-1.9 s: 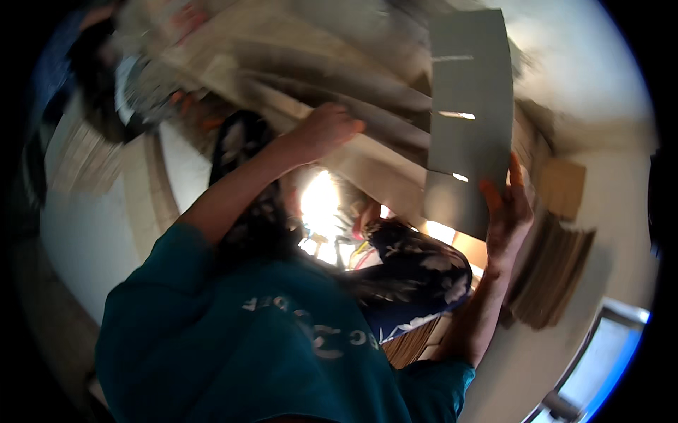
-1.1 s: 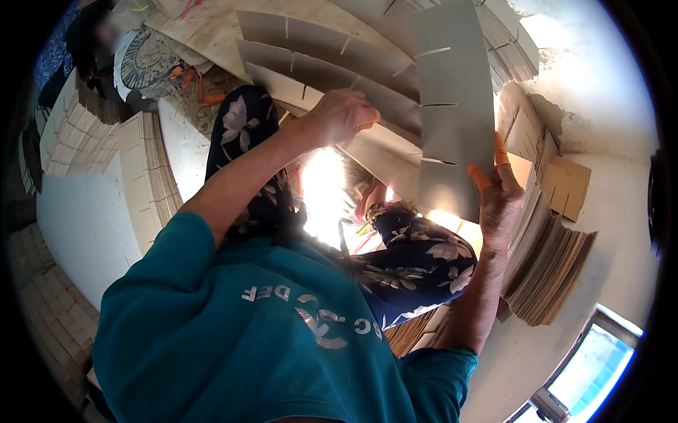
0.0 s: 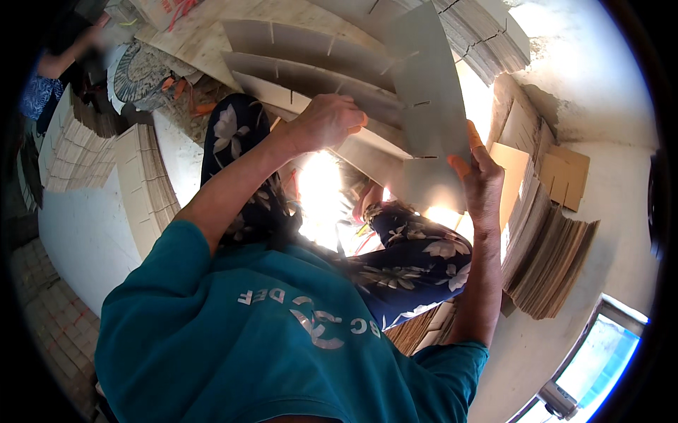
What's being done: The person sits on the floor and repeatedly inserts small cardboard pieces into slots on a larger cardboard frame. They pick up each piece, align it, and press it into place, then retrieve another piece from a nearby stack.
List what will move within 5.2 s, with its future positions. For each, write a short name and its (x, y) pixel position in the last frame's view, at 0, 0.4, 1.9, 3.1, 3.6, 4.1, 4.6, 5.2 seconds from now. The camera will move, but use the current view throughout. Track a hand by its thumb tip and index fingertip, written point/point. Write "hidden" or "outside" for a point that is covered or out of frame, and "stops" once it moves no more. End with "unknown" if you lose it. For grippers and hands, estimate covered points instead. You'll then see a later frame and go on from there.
cardboard divider grid: (323, 85) (329, 72) (347, 91) (330, 84) (332, 76) (350, 80) (370, 98) (339, 80)
short slotted cardboard piece: (429, 106) (411, 92) (401, 104) hidden hidden (412, 110) (410, 119) hidden
short slotted cardboard piece: hidden (504, 188) (564, 153) (377, 71) (365, 74) (357, 85) (348, 88) (371, 115)
short slotted cardboard piece: hidden hidden hidden (503, 190) (503, 190) (503, 190) (503, 190) (430, 56)
left hand: (359, 126)/(359, 125) (359, 124)/(359, 120) (325, 116)/(336, 86) (331, 113)/(331, 107) (332, 110)/(332, 110) (330, 109)/(339, 93) (290, 95)/(298, 64) (277, 83)/(281, 63)
right hand: (454, 160)/(467, 122) (429, 148)/(432, 112) (544, 199)/(560, 194) (412, 107)/(413, 77) (393, 107)/(388, 84) (442, 122)/(450, 113) (491, 232)/(510, 231) (462, 121)/(484, 87)

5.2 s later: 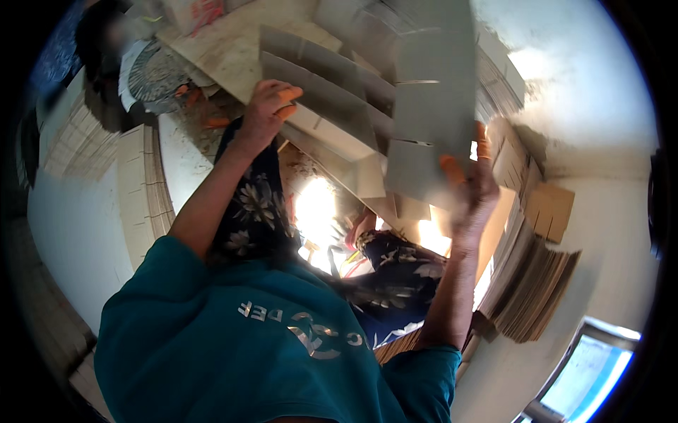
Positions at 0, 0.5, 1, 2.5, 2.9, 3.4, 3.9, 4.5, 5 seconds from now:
cardboard divider grid: (350, 114) (316, 112) (310, 113) (366, 118) (359, 103) (333, 109) outside (234, 40) (234, 40)
short slotted cardboard piece: (434, 100) (355, 73) (345, 78) (325, 81) (323, 80) hidden hidden hidden hidden
left hand: (292, 109)/(299, 92) (296, 108)/(302, 97) (296, 108)/(302, 98) (303, 106)/(303, 99) (305, 103)/(309, 89) (328, 92)/(344, 81) (224, 42)/(229, 20) (300, 56)/(297, 46) (431, 88)/(443, 79)
right hand: (457, 161)/(479, 132) (378, 121)/(394, 79) (367, 113)/(373, 75) (337, 118)/(339, 81) (330, 128)/(332, 99) (369, 141)/(381, 125) (475, 153)/(487, 137) (476, 253)/(497, 249) (482, 258)/(492, 267)

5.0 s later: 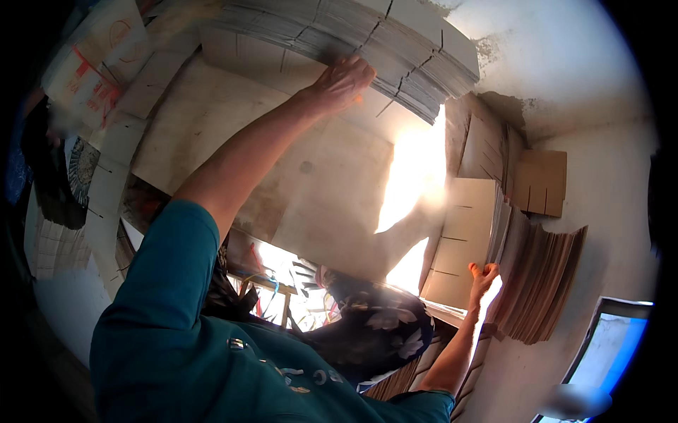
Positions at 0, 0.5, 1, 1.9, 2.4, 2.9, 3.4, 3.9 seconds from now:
short slotted cardboard piece: (463, 241) (496, 237) (477, 172) (380, 123) (407, 142) (428, 108) (435, 98) (424, 104)
long slotted cardboard strip: (307, 74) (322, 87) (278, 143) (269, 176) (296, 169) (293, 189) (314, 197) (311, 196)
long slotted cardboard strip: hidden hidden hidden hidden hidden hidden (307, 74) (309, 94)
left hand: (356, 93)/(365, 76) (357, 84)/(363, 82) (373, 162)/(374, 161) (368, 200)/(372, 196) (351, 129)/(354, 107) (341, 99)/(367, 78) (364, 89)/(369, 86) (378, 113)/(384, 111)
right hand: (471, 262)/(485, 269) (504, 261)/(499, 267) (463, 207)/(482, 193) (419, 197)/(429, 165) (410, 198)/(433, 173) (427, 210)/(439, 195) (426, 198)/(450, 171) (410, 202)/(435, 170)

